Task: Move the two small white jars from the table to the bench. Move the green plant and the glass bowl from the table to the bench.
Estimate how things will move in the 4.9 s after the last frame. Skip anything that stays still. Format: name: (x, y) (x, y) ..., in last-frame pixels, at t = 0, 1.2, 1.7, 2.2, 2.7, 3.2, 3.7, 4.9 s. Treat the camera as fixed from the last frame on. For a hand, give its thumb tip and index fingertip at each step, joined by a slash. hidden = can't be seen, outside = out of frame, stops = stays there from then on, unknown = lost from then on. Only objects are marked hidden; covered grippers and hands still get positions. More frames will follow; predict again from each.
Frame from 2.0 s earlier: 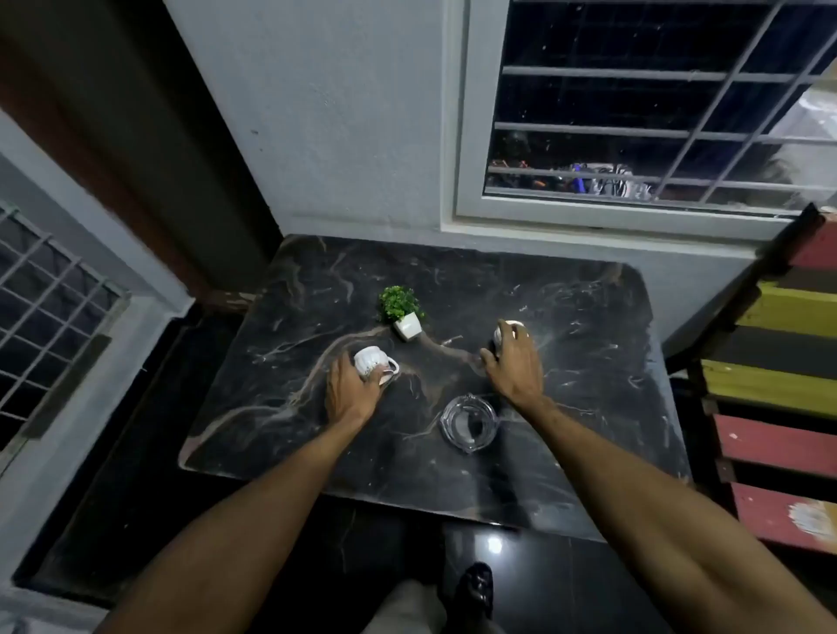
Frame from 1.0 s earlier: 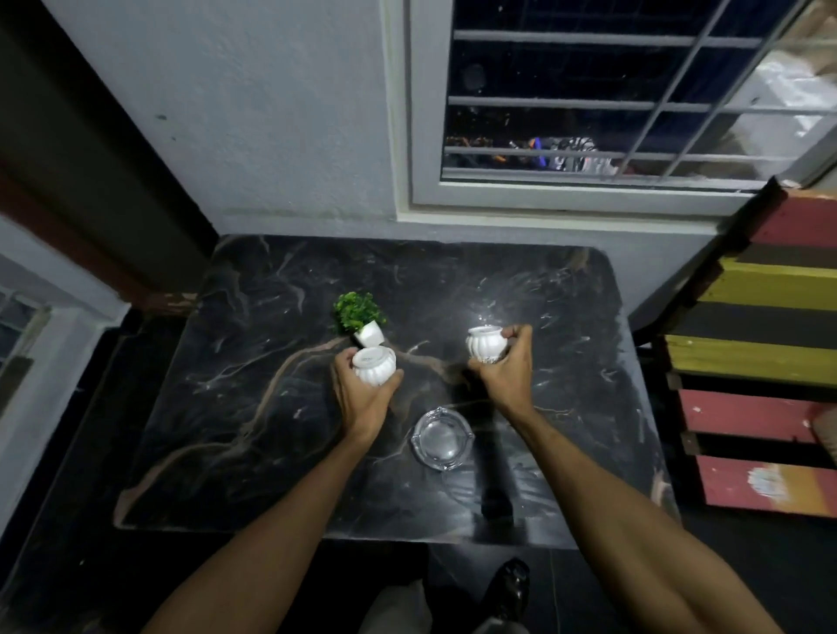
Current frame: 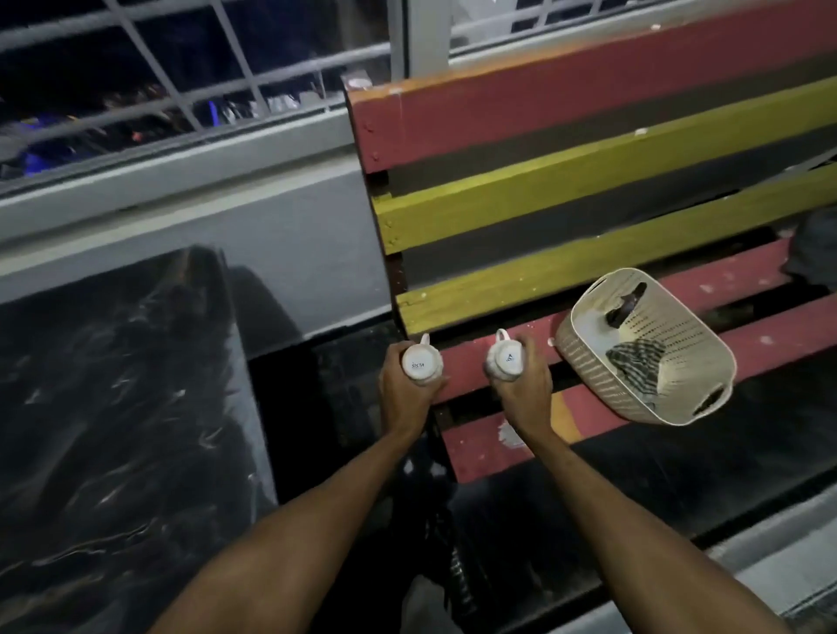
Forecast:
small white ceramic cup: (421, 363) (450, 361) stops
green plant in white pot: outside outside outside outside outside outside (52, 489) (484, 435)
clear glass bowl: outside outside outside outside outside outside (180, 529) (540, 425)
left hand: (452, 382)/(416, 352) (466, 391)/(420, 350) (173, 439)/(139, 397) outside outside outside (59, 550)/(36, 501) (502, 450)/(477, 426)
right hand: (487, 364)/(508, 346) (488, 378)/(512, 336) (238, 421)/(253, 376) outside outside outside (207, 552)/(213, 531) (561, 436)/(558, 429)

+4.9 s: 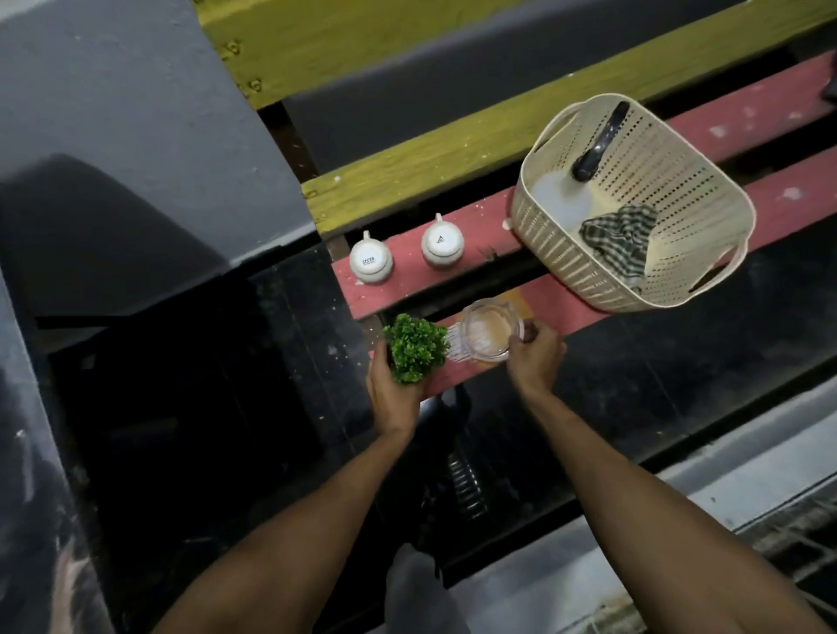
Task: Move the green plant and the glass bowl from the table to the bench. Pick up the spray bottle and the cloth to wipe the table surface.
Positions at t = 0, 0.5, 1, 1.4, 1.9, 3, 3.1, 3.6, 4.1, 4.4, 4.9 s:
white spray bottle with black nozzle: (575, 183) (575, 183) (575, 183) (575, 183) (578, 180) outside outside outside outside outside outside
checkered cloth: (620, 239) (620, 239) (620, 239) (620, 239) (620, 221) outside outside outside outside outside outside
left hand: (437, 365)/(404, 338) (427, 411)/(385, 352) (478, 312)/(461, 245) (601, 203)/(575, 135) (602, 182)/(592, 166) outside outside outside outside outside outside
right hand: (516, 341)/(513, 332) (515, 347)/(532, 335) (597, 310)/(632, 277) (630, 242)/(656, 213) (622, 238)/(610, 223) outside outside outside outside outside outside

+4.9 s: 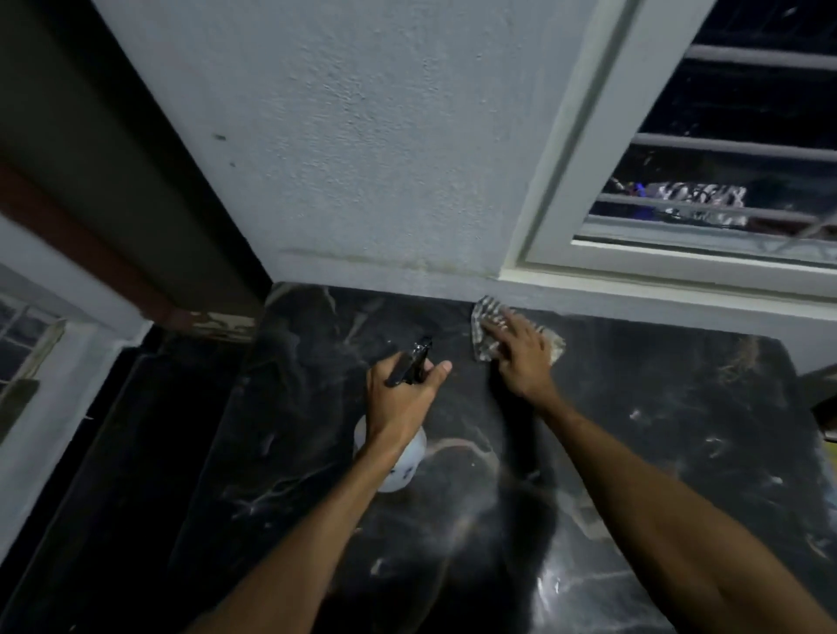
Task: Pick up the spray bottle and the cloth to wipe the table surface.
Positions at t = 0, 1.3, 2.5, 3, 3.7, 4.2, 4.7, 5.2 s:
white spray bottle with black nozzle: (394, 433) (585, 417) (439, 443) (248, 420) (198, 421) (264, 512) (236, 618) (124, 613)
checkered cloth: (510, 332) (701, 353) (604, 344) (369, 328) (289, 310) (425, 366) (368, 401) (226, 430)
left hand: (445, 364)/(432, 379) (635, 363)/(622, 372) (489, 366)/(474, 385) (294, 336)/(281, 362) (236, 337)/(221, 358) (305, 415)/(292, 449) (263, 492)/(257, 535) (163, 495)/(146, 531)
right hand: (499, 358)/(488, 319) (692, 390)/(680, 344) (597, 369)/(596, 346) (359, 346)/(348, 315) (281, 345)/(260, 310) (433, 406)/(411, 359) (369, 424)/(348, 392) (234, 461)/(202, 439)

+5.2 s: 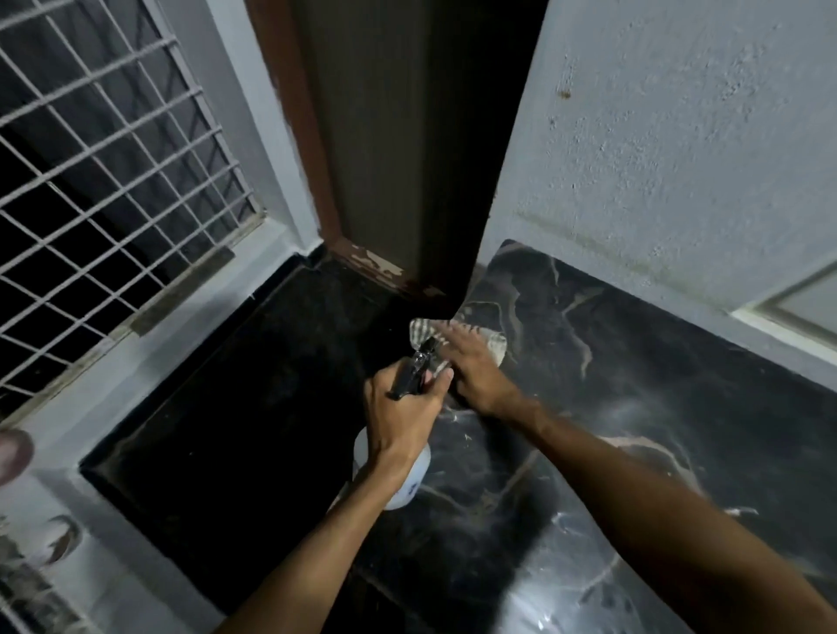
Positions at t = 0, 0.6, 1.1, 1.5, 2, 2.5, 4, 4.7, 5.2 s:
white spray bottle with black nozzle: (395, 444) (436, 545) outside outside outside outside (475, 619) (410, 556) (510, 542)
checkered cloth: (455, 344) (603, 415) (574, 481) (480, 405) (367, 514) (535, 629) (622, 488) (504, 401) (609, 482)
left hand: (446, 369)/(430, 390) (507, 467)/(488, 491) (525, 527)/(522, 575) (412, 537)/(398, 576) (319, 589)/outside outside (525, 512)/(514, 545) (457, 459)/(453, 491) (571, 465)/(558, 494)
right hand: (453, 373)/(433, 343) (609, 468)/(599, 413) (583, 507)/(556, 467) (470, 434)/(458, 395) (382, 549)/(342, 515) outside/(513, 621) (633, 534)/(613, 473) (497, 433)/(488, 385) (623, 525)/(598, 467)

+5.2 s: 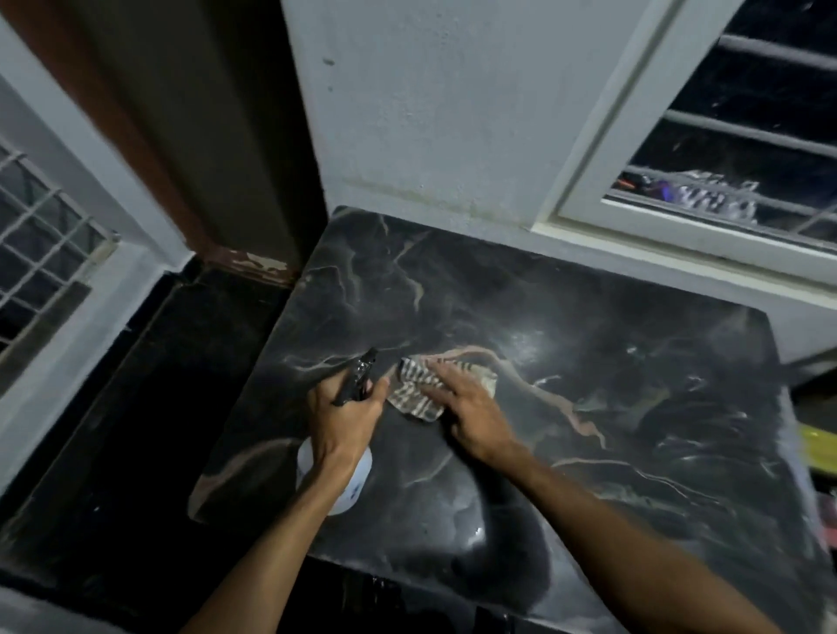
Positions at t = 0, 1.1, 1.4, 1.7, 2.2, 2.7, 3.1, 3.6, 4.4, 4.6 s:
white spray bottle with black nozzle: (337, 452) (532, 438) (457, 403) (399, 368) (424, 354) (585, 473) (704, 525) (680, 470) (582, 604) (536, 607)
checkered cloth: (438, 387) (653, 367) (572, 335) (478, 297) (554, 287) (683, 459) (803, 473) (746, 376) (701, 513) (669, 491)
left hand: (383, 377)/(371, 402) (567, 370)/(560, 391) (494, 342)/(486, 362) (439, 306)/(430, 325) (466, 304)/(456, 319) (631, 421)/(620, 440) (749, 464)/(750, 490) (723, 411)/(710, 429) (628, 515)/(624, 545) (583, 514)/(573, 561)
right hand: (453, 417)/(428, 378) (645, 393)/(637, 355) (552, 358)/(550, 322) (458, 313)/(455, 286) (545, 313)/(541, 280) (705, 500)/(669, 454) (796, 508)/(783, 454) (739, 402)/(730, 366) (709, 556)/(677, 498) (653, 518)/(629, 471)

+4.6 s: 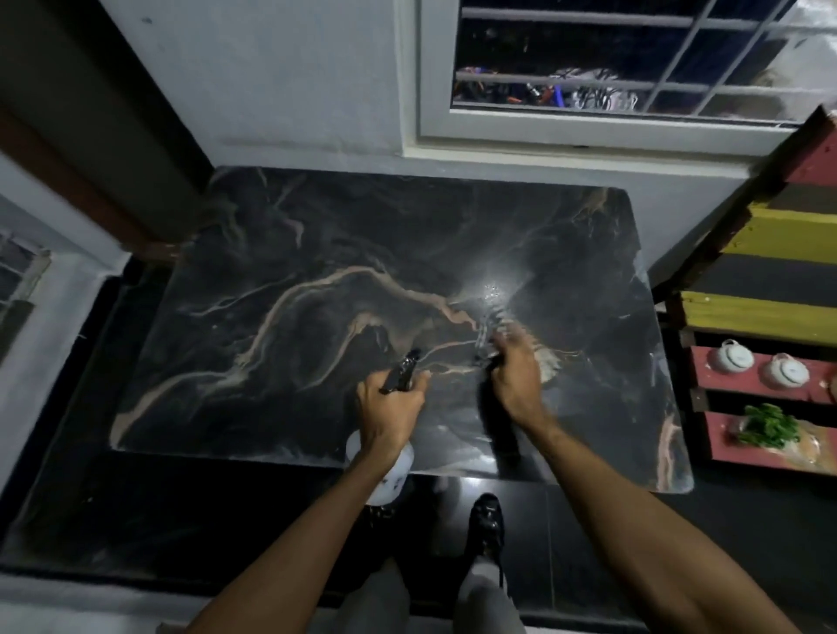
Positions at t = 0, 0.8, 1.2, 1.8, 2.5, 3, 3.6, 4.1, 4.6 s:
white spray bottle with black nozzle: (383, 446) (252, 490) (349, 515) (331, 595) (174, 585) (268, 563) (552, 555) (536, 513) (477, 476)
checkered cloth: (513, 346) (375, 378) (501, 427) (456, 457) (285, 439) (458, 437) (671, 455) (626, 411) (569, 375)
left hand: (425, 372)/(410, 405) (288, 407)/(275, 436) (393, 444)/(377, 468) (374, 504)/(353, 545) (201, 496)/(192, 529) (304, 480)/(286, 515) (597, 494)/(586, 520) (572, 434)/(564, 466) (506, 397)/(495, 424)
right hand: (498, 370)/(485, 339) (385, 422)/(363, 376) (495, 474)/(481, 418) (462, 507)/(440, 446) (304, 479)/(267, 435) (454, 482)/(442, 425) (672, 502)/(659, 446) (623, 440)/(602, 395) (552, 393)/(541, 359)

